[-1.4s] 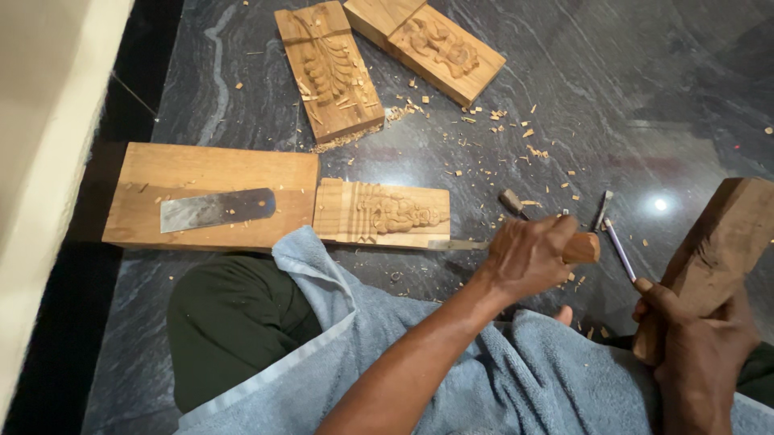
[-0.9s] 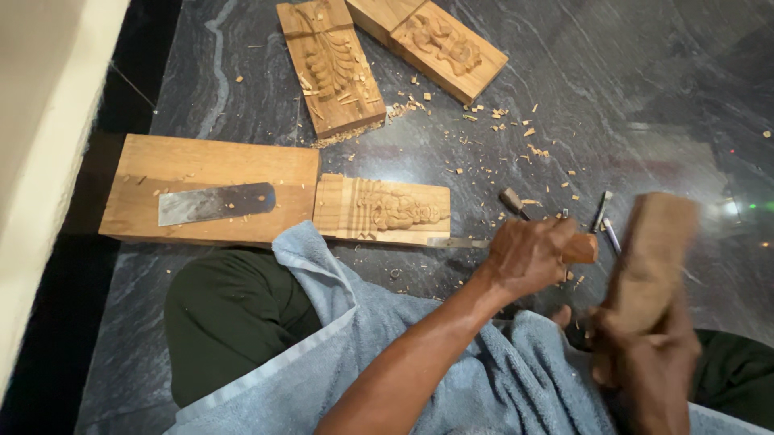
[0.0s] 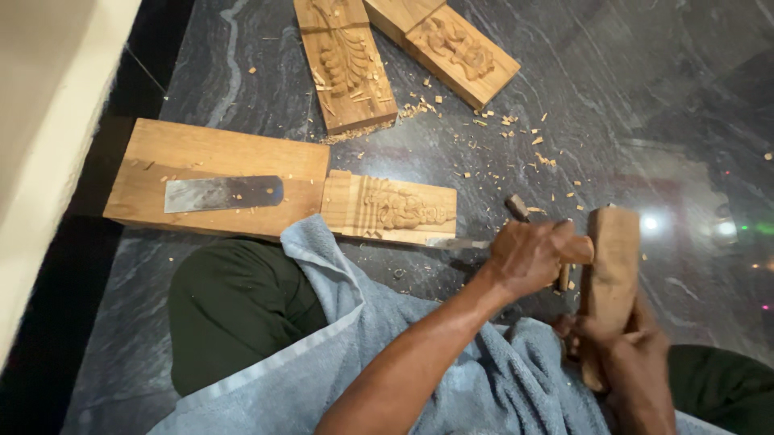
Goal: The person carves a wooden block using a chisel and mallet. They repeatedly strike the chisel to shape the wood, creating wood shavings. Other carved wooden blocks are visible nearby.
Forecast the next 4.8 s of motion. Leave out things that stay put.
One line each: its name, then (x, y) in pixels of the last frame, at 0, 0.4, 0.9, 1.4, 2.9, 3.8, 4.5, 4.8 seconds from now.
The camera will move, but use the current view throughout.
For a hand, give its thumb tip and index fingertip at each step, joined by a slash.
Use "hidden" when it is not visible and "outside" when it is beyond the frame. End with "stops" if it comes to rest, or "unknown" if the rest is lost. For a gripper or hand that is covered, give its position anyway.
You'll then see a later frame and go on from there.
flat chisel with wooden handle: (510, 247) (494, 240) (516, 249) (505, 243) (502, 241) (493, 236) (492, 237) (464, 226)
wooden block mallet: (608, 294) (598, 288) (675, 288) (612, 284) (677, 284) (610, 280) (683, 282) (620, 279)
left hand: (567, 238)/(565, 238) (557, 231)/(560, 245) (581, 250)/(572, 248) (559, 240)/(558, 234) (552, 239)/(557, 237) (538, 238)/(547, 224) (542, 237)/(557, 242) (532, 225)/(530, 218)
right hand: (580, 322)/(596, 283) (577, 320)/(593, 284) (618, 303)/(656, 287) (584, 320)/(617, 277) (626, 299)/(659, 285) (578, 307)/(594, 279) (630, 298)/(660, 288) (580, 310)/(604, 282)

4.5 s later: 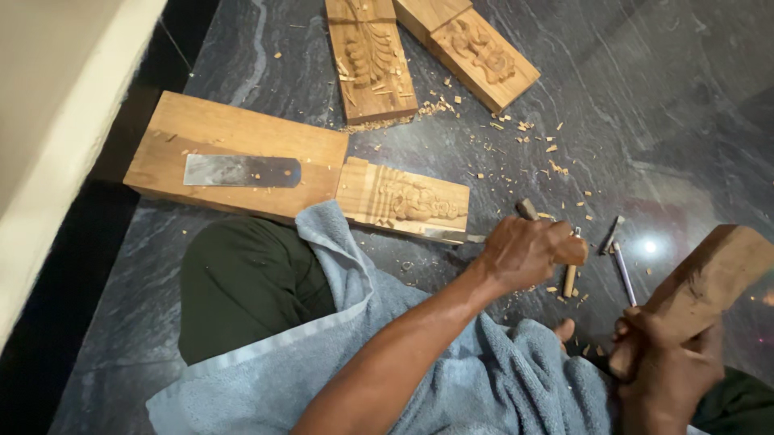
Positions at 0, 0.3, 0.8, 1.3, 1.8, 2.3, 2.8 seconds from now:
flat chisel with wooden handle: (505, 242) (479, 229) (503, 244) (482, 236) (505, 243) (498, 239) (476, 229)
wooden block mallet: (691, 298) (629, 290) (650, 294) (582, 297) (687, 294) (633, 284) (605, 281)
left hand: (555, 245)/(570, 251) (546, 233)/(545, 226) (553, 249)/(556, 241) (531, 241)/(556, 243) (564, 250)/(555, 241) (542, 246)/(552, 233) (518, 234)/(534, 211)
right hand: (637, 310)/(668, 303) (587, 318)/(613, 293) (601, 313)/(635, 292) (557, 326)/(579, 285) (626, 308)/(663, 302) (592, 308)/(628, 288) (576, 307)/(613, 269)

